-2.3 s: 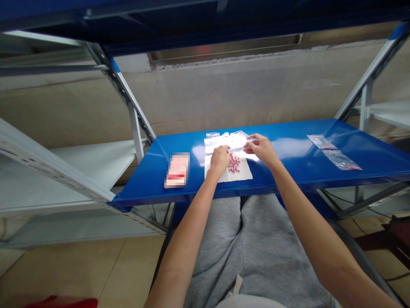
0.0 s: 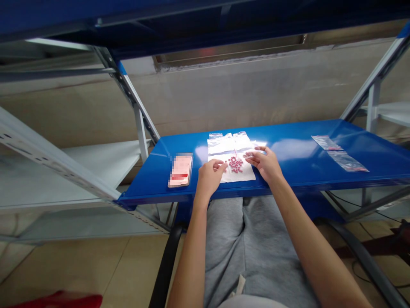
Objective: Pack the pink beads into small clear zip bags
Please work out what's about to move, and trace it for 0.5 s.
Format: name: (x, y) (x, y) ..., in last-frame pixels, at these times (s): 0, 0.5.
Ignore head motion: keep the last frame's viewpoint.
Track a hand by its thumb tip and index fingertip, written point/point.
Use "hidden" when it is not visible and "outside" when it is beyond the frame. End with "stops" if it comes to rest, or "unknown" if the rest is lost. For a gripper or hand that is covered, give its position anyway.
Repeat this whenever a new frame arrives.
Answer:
left hand: (227, 163)/(226, 164) (233, 156)/(233, 150)

